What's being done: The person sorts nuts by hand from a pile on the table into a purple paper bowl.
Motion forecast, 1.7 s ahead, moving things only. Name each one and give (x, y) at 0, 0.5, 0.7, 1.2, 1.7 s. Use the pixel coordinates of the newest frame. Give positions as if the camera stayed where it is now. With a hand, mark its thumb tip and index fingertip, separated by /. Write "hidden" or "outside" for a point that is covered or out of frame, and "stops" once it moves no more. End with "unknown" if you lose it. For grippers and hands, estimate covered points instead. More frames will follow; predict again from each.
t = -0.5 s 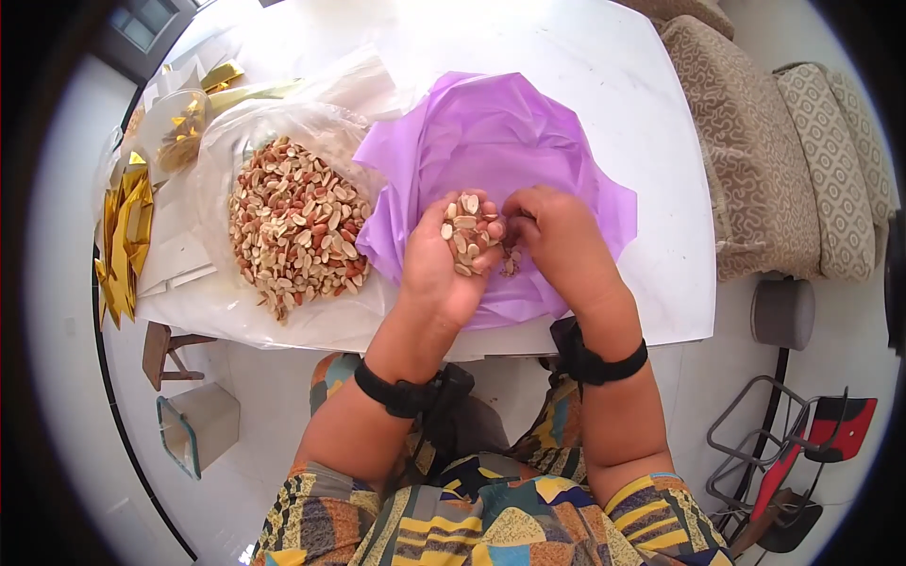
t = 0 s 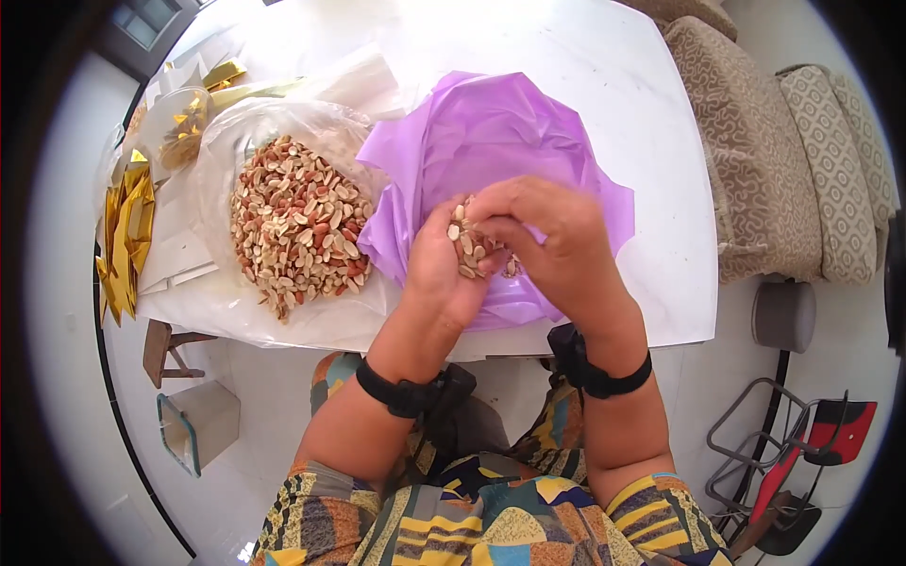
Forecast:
right hand: (497, 219)/(488, 206) (512, 228)/(505, 195) (504, 238)/(498, 215) (527, 220)/(523, 212) (497, 219)/(491, 204)

